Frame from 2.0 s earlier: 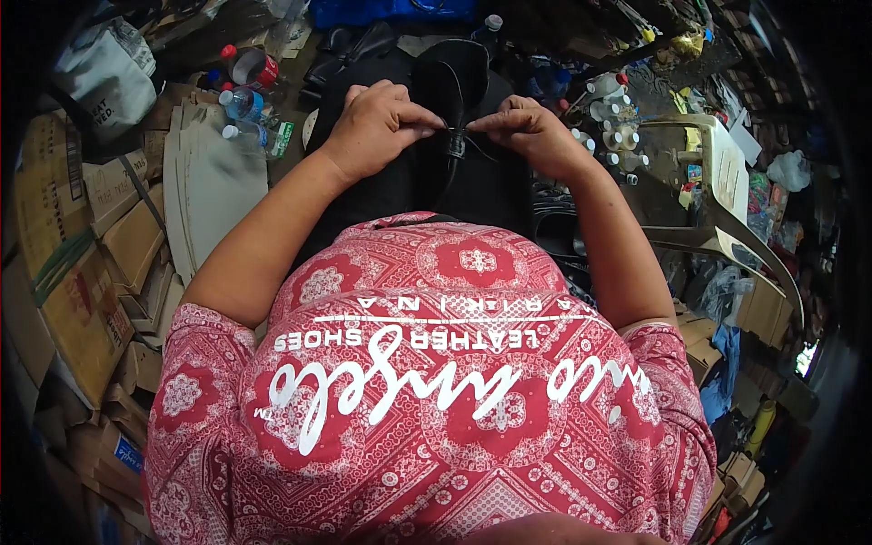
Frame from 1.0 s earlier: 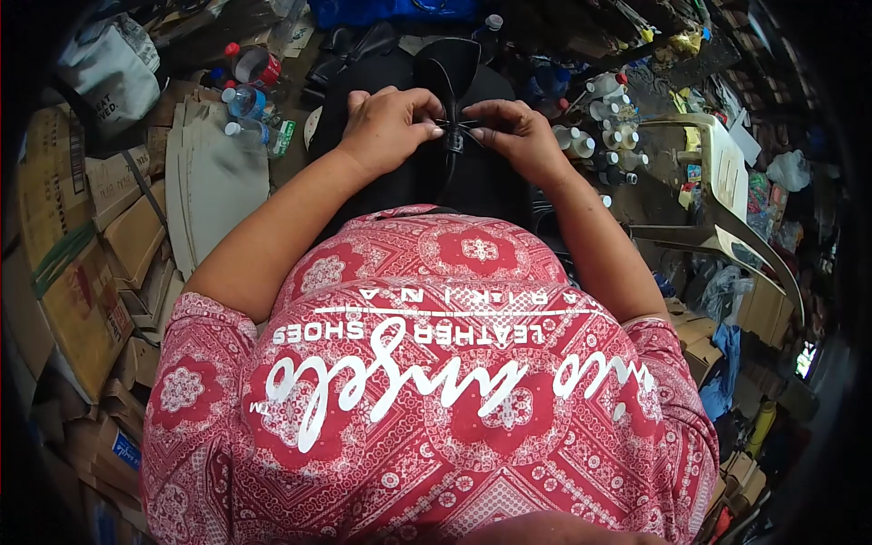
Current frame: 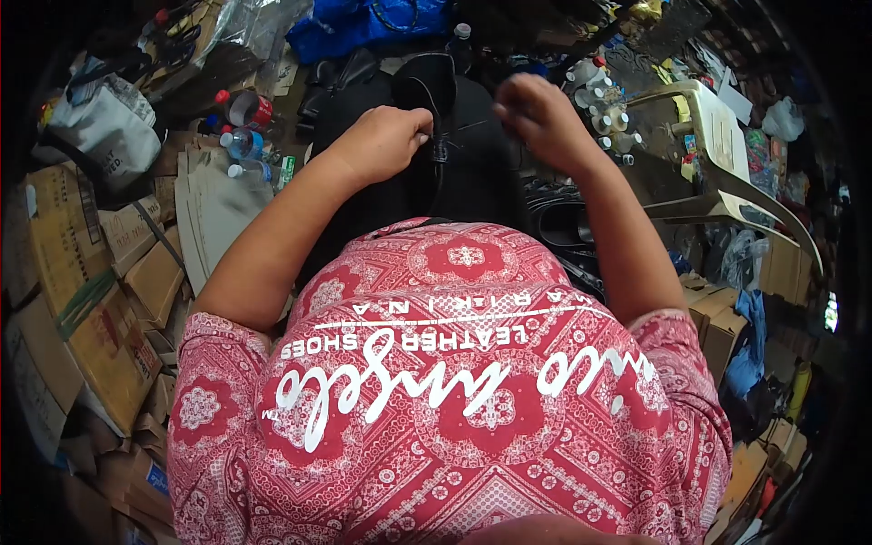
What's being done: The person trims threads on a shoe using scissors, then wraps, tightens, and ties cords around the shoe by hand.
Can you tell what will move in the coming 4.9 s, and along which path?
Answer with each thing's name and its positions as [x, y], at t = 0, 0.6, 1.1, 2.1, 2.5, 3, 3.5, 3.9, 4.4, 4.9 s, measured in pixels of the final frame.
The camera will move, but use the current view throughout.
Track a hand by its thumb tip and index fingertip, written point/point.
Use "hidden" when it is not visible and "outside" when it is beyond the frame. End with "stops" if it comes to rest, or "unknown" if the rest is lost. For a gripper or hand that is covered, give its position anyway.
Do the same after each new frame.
black leather shoe upper: [435, 112] [440, 97] [453, 106] [428, 101] [430, 103] [421, 101] [400, 106] [418, 111] [411, 113] [418, 116]
black stitching thread: [450, 131] [448, 116] [478, 140] [431, 118] [387, 125] [420, 141] [393, 121] [424, 124] [412, 127] [421, 127]
left hand: [422, 137]/[424, 130] [431, 132]/[431, 127] [438, 138]/[441, 138] [398, 135]/[408, 131] [325, 125]/[322, 126] [397, 138]/[396, 149] [51, 192]/[47, 188] [339, 131]/[356, 101] [279, 133]/[271, 147] [248, 152]/[245, 158]
right hand: [498, 114]/[502, 105] [471, 132]/[466, 127] [530, 143]/[528, 137] [438, 118]/[452, 115] [445, 102]/[451, 98] [449, 121]/[426, 137] [753, 160]/[758, 162] [505, 141]/[499, 110] [539, 95]/[543, 105] [550, 109]/[549, 116]

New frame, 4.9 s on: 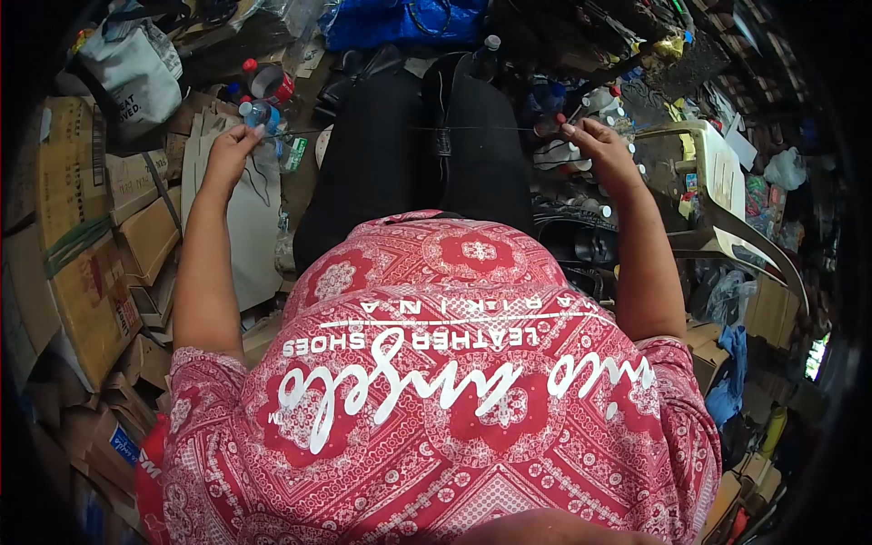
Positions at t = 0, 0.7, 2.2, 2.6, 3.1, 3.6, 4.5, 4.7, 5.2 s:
black leather shoe upper: [441, 116] [448, 125] [453, 122] [458, 121] [453, 118] [445, 122] [445, 121] [445, 121] [460, 112]
black stitching thread: [443, 128] [476, 142] [463, 143] [462, 134] [459, 138] [451, 138] [456, 137] [402, 130] [402, 130]
left hand: [262, 126]/[257, 131] [446, 129]/[447, 104] [446, 141]/[458, 135] [440, 137]/[460, 128] [442, 121]/[459, 96] [402, 130]/[407, 116] [287, 113]/[292, 98] [299, 117]/[292, 90] [452, 181]/[447, 143]
right hand: [570, 129]/[567, 136] [567, 143]/[563, 126] [483, 154]/[476, 144] [485, 144]/[477, 142] [480, 136]/[476, 137] [493, 125]/[500, 121] [554, 159]/[549, 152] [550, 141]/[556, 111] [473, 111]/[491, 89]

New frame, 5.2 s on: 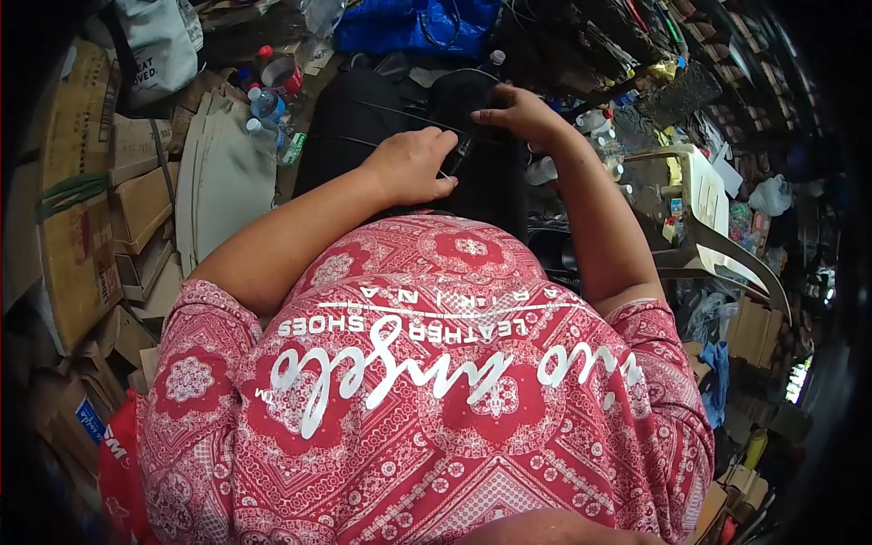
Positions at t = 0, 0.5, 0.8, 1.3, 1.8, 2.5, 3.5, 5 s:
black leather shoe upper: [461, 120] [450, 133] [449, 140] [446, 138] [450, 136] [462, 137] stops
black stitching thread: [409, 116] [409, 116] [431, 149] [427, 148] [418, 139] [481, 157] [458, 145] [461, 146]
left hand: [448, 183]/[447, 147] [432, 194]/[439, 164] [401, 138]/[406, 129] [394, 141]/[401, 132] [374, 96]/[381, 80] [466, 141]/[468, 131] [449, 139]/[463, 136] [448, 148]/[470, 138]
right hand: [474, 119]/[492, 100] [464, 143]/[476, 137] [461, 147]/[477, 146] [454, 145]/[469, 146] [457, 140]/[473, 135] [510, 169]/[514, 172] [485, 163]/[478, 152] [487, 161]/[477, 150]

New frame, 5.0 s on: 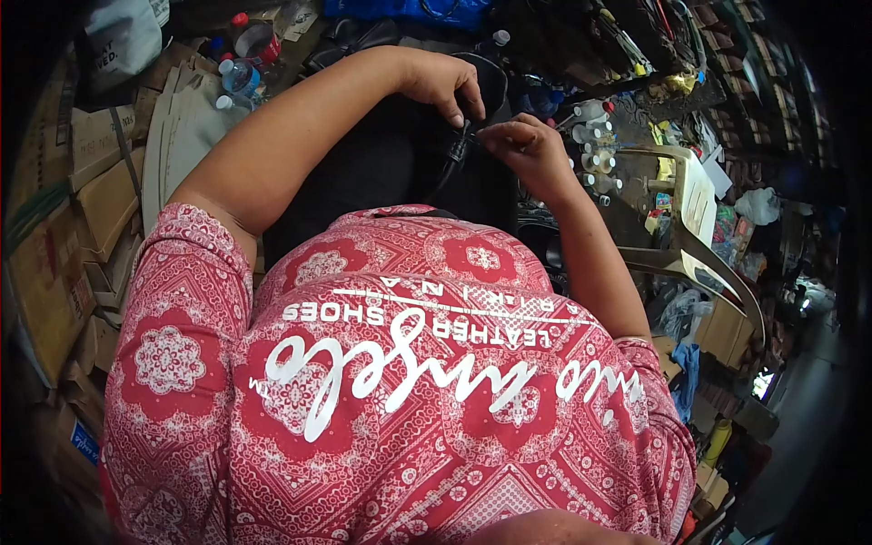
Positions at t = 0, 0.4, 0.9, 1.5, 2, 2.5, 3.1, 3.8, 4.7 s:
black stitching thread: [476, 134] [477, 135] [446, 124] [465, 130] [462, 131] [463, 132] [465, 133] [468, 133] [482, 131]
left hand: [455, 130]/[478, 121] [459, 133]/[482, 125] [376, 100]/[390, 80] [421, 116]/[437, 111] [424, 119]/[440, 117] [437, 124]/[450, 122] [439, 134]/[440, 123] [432, 124]/[432, 116] [439, 125]/[440, 117]
right hand: [494, 147]/[485, 135] [495, 149]/[483, 136] [489, 149]/[478, 136] [494, 147]/[477, 133] [492, 141]/[473, 130] [489, 143]/[472, 129] [475, 145]/[471, 126] [487, 149]/[491, 136] [526, 120]/[531, 111]

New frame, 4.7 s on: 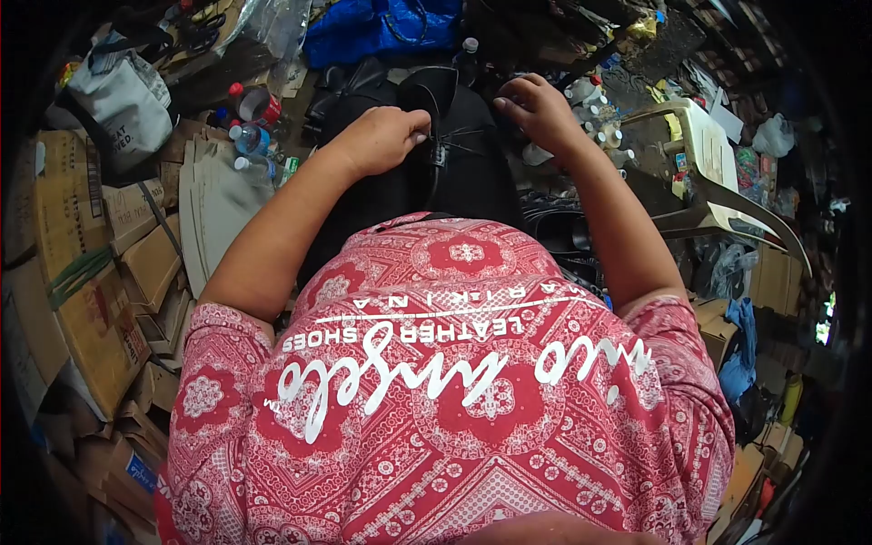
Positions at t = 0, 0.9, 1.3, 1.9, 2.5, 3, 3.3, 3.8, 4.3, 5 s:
black stitching thread: [458, 132] [439, 136] [443, 140] [426, 139] [440, 138] [440, 136] [441, 138] [452, 132] stops
left hand: [420, 138]/[419, 131] [247, 151]/[252, 146] [233, 67]/[264, 76] [86, 215]/[83, 212] [389, 146]/[386, 138] [216, 172]/[220, 177] [343, 123]/[348, 89] [434, 132]/[434, 118] [436, 134]/[444, 124] [434, 133]/[451, 120]
right hand: [498, 111]/[502, 102] [551, 142]/[550, 135] [554, 50]/[536, 59] [692, 212]/[696, 209] [478, 148]/[485, 139] [571, 147]/[571, 147] [551, 133]/[542, 116] [474, 132]/[466, 123] [470, 143]/[462, 134] [471, 139]/[464, 140]

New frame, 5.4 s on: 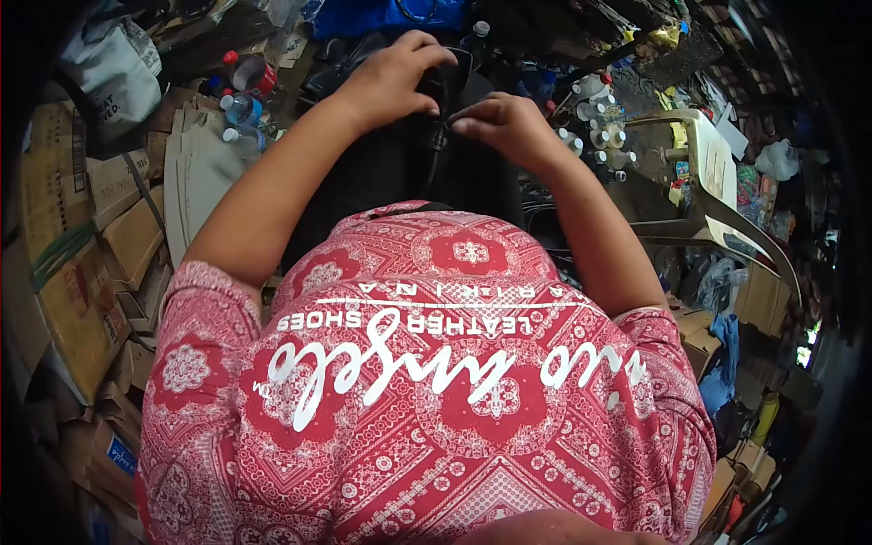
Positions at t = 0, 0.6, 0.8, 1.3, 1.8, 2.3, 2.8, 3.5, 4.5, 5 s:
black leather shoe upper: [444, 109] [437, 110] [439, 108] [438, 109] [437, 108] [437, 114] [468, 107] [504, 114] stops
black stitching thread: [448, 120] [446, 130] [453, 127] [445, 124] [449, 123] [492, 138] stops
left hand: [428, 106]/[448, 72] [354, 64]/[368, 66] [363, 47]/[386, 62] [350, 50]/[349, 79] [303, 90]/[309, 94] [419, 179]/[398, 120] [451, 175]/[459, 137] [197, 108]/[213, 71] [260, 39]/[272, 53] [274, 33]/[288, 39]
right hand: [464, 125]/[460, 116] [519, 82]/[512, 88] [541, 79]/[522, 90] [537, 87]/[532, 116] [550, 119]/[534, 129] [472, 104]/[482, 57] [482, 107]/[493, 83] [542, 125]/[552, 142] [550, 116]/[551, 133] [552, 121]/[557, 142]

